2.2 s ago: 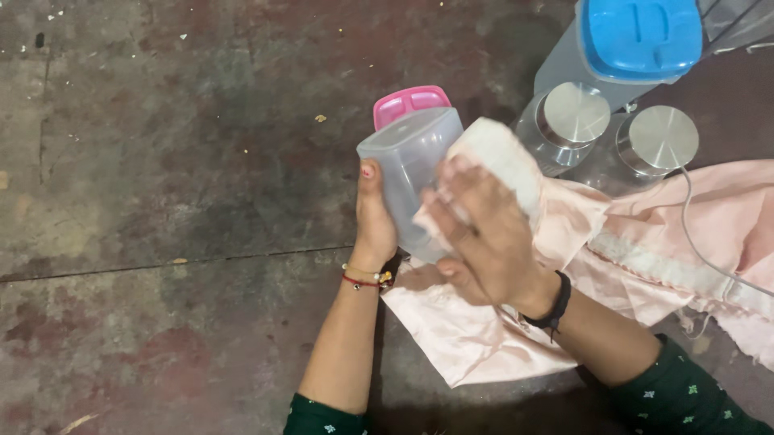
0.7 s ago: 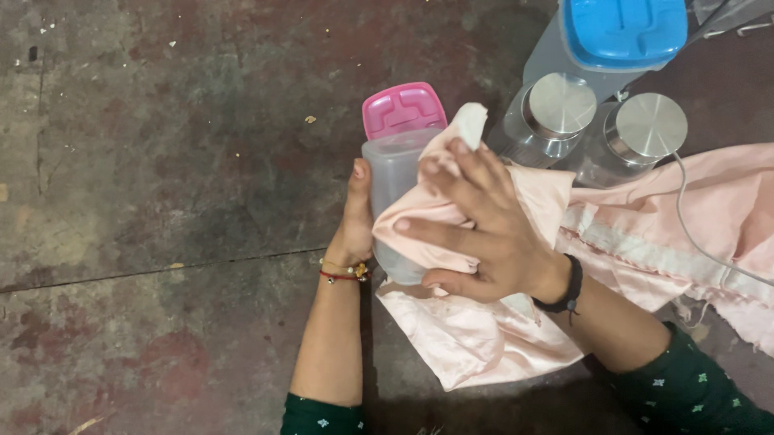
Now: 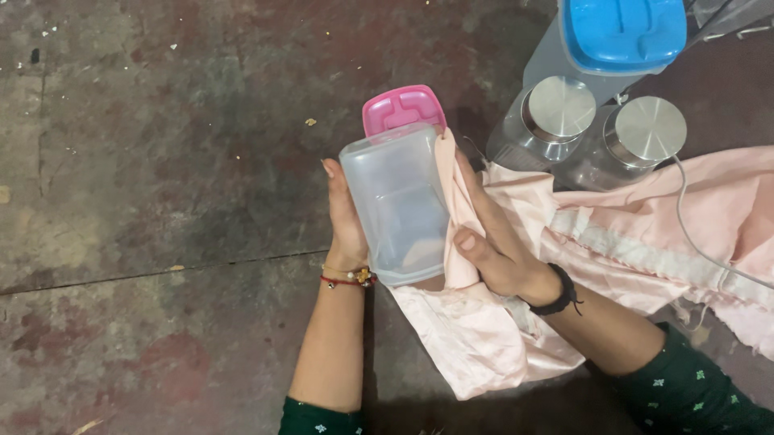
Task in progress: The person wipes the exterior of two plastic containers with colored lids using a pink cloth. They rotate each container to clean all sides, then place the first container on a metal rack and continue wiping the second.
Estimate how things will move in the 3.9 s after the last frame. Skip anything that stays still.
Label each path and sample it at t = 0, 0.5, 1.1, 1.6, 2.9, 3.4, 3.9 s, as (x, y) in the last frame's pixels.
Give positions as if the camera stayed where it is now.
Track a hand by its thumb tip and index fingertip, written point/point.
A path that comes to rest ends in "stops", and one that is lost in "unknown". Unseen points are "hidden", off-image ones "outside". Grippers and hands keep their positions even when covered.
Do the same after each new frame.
clear plastic container: (399, 203) (366, 182) (435, 157) (381, 158) (397, 151) (402, 153) (389, 145)
left hand: (321, 161)/(397, 141) (301, 160)/(355, 129) (438, 181)/(377, 122) (421, 218)/(362, 140) (386, 204)/(352, 142) (384, 200)/(354, 136) (360, 188)/(348, 136)
right hand: (460, 238)/(458, 151) (445, 238)/(432, 185) (502, 195)/(501, 142) (462, 215)/(472, 150) (444, 246)/(439, 178) (446, 214)/(456, 148) (403, 249)/(393, 205)

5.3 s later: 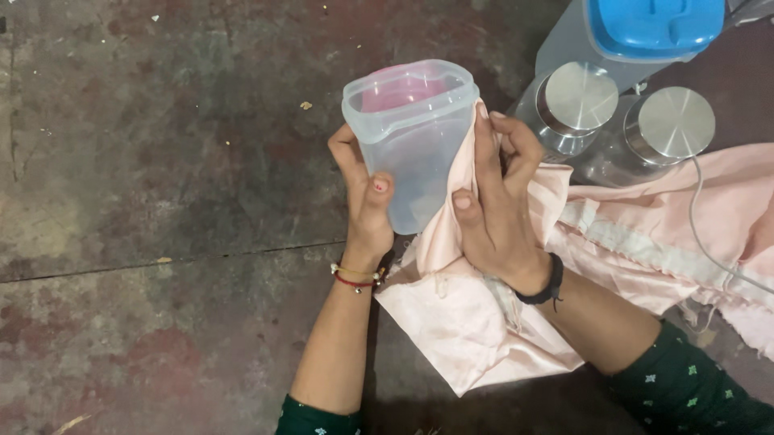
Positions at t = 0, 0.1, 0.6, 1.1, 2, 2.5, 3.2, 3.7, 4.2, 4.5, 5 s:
clear plastic container: (412, 145) (414, 144) (415, 132) (419, 133) (425, 129) (430, 132) (431, 133) (431, 138) (425, 142) (420, 131) (427, 144)
left hand: (383, 180)/(365, 117) (385, 179)/(366, 117) (388, 173)/(363, 115) (394, 171)/(368, 115) (404, 170)/(374, 117) (409, 171)/(380, 119) (397, 173)/(379, 120) (378, 159)/(380, 123) (379, 160)/(379, 123) (372, 157)/(376, 122) (377, 169)/(379, 123)
right hand: (463, 195)/(485, 115) (455, 199)/(481, 120) (423, 221)/(432, 157) (423, 221)/(447, 146) (421, 223)/(440, 154) (430, 218)/(450, 150) (432, 214)/(448, 156) (425, 218)/(433, 157) (434, 213)/(474, 143) (408, 233)/(411, 176) (440, 212)/(484, 137)

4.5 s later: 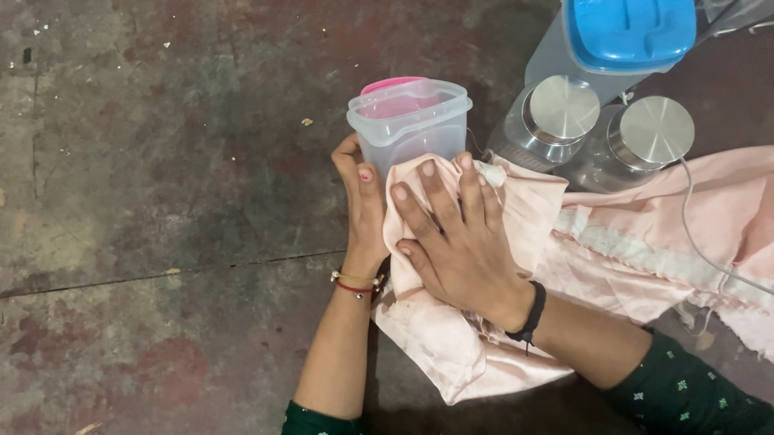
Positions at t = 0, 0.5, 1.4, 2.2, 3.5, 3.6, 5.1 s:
clear plastic container: (411, 143) (418, 155) (416, 161) (426, 160) (436, 164) (427, 168) (406, 158)
left hand: (364, 169)/(370, 135) (369, 181)/(372, 136) (357, 175)/(380, 135) (373, 165)/(406, 136) (368, 175)/(398, 136) (364, 173)/(397, 137) (406, 218)/(385, 128)
right hand: (403, 242)/(403, 186) (432, 220)/(470, 148) (440, 222)/(473, 143) (470, 215)/(495, 125) (481, 199)/(491, 130) (483, 194)/(484, 130) (446, 219)/(473, 139)

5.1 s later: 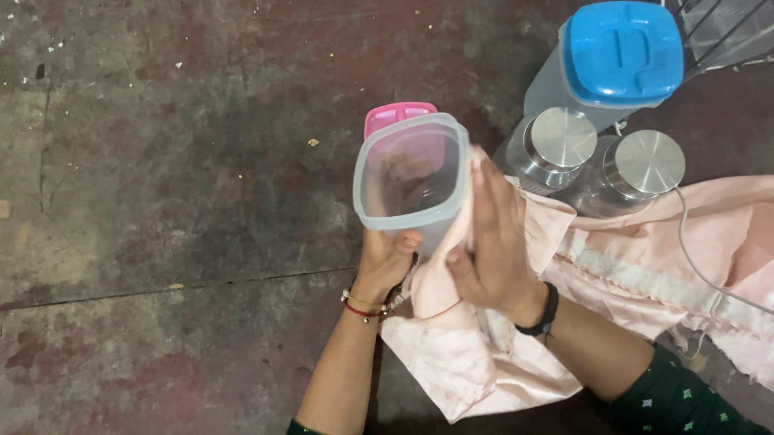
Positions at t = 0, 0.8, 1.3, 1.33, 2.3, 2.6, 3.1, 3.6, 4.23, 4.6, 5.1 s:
clear plastic container: (414, 181) (399, 170) (410, 199) (409, 201) (412, 189) (425, 177) (441, 185) (464, 200) (463, 197) (481, 206) (475, 202)
pink satin cloth: (559, 266) (554, 275) (547, 270) (547, 270) (554, 272) (520, 301) (551, 258) (559, 259) (563, 269) (572, 263) (566, 258)
left hand: (414, 240)/(392, 151) (386, 214)/(388, 153) (375, 207)/(391, 155) (373, 202)/(393, 155) (422, 207)/(340, 165) (453, 214)/(375, 160) (442, 219)/(454, 196) (465, 231)/(481, 223) (461, 227)/(471, 225) (483, 244)/(503, 231) (484, 239)/(494, 231)
right hand: (452, 241)/(480, 166) (427, 244)/(446, 182) (462, 223)/(456, 174) (462, 227)/(455, 181) (482, 218)/(476, 199) (526, 199)/(544, 183) (448, 249)/(439, 221) (459, 258)/(446, 238) (455, 251)/(446, 222) (444, 235)/(432, 202) (451, 236)/(438, 212)

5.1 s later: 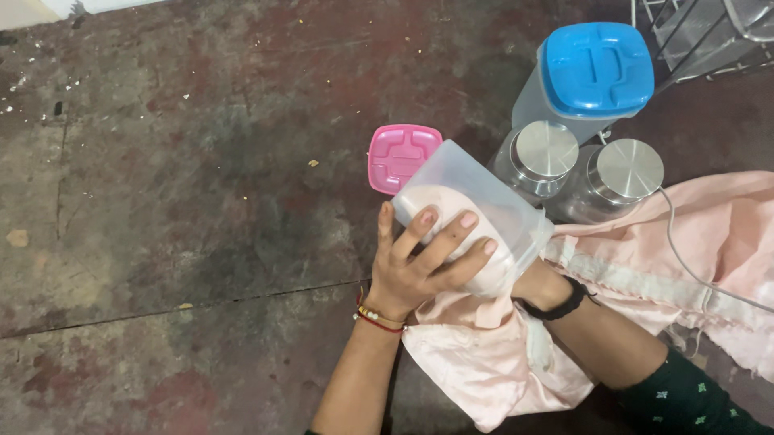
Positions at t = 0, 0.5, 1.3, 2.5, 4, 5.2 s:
clear plastic container: (472, 215) (430, 193) (443, 183) (450, 218) (451, 199) (406, 185)
left hand: (482, 250)/(490, 242) (442, 221)/(444, 203) (431, 236)/(366, 164) (415, 249)/(415, 202) (434, 226)/(430, 201) (370, 222)/(392, 200)
right hand: (451, 249)/(437, 226) (481, 254)/(456, 229) (523, 190)/(508, 177) (440, 282)/(431, 259) (439, 233)/(441, 200) (455, 257)/(429, 237)

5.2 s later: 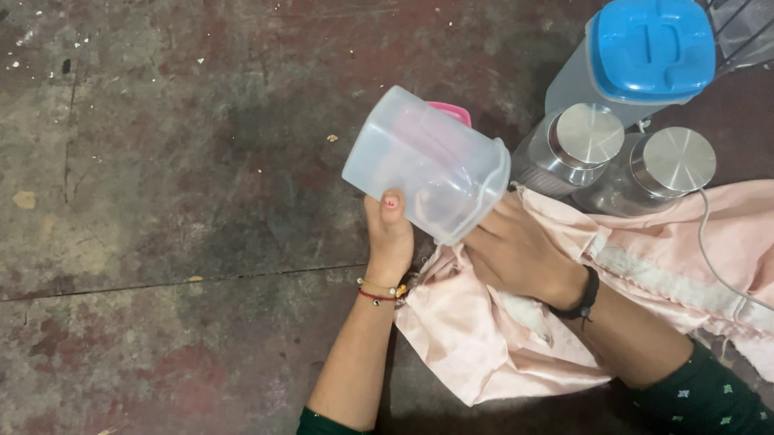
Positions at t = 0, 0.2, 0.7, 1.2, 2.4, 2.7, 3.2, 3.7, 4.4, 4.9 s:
clear plastic container: (428, 164) (430, 164) (436, 170) (444, 167) (502, 210) (500, 206) (489, 183) (472, 191) (448, 174) (453, 183)
left hand: (389, 201)/(411, 180) (400, 185)/(411, 195) (409, 194)/(416, 176) (412, 207)/(423, 177) (486, 254)/(475, 184) (463, 231)/(460, 166) (472, 246)/(452, 161) (462, 227)/(451, 172) (423, 210)/(399, 148) (416, 217)/(404, 149)
right hand: (475, 243)/(449, 220) (482, 223)/(475, 195) (470, 243)/(446, 227) (487, 250)/(471, 226) (469, 237)/(468, 188) (468, 250)/(464, 186) (465, 233)/(467, 200) (446, 233)/(449, 196) (439, 223)/(428, 202) (447, 237)/(440, 218)

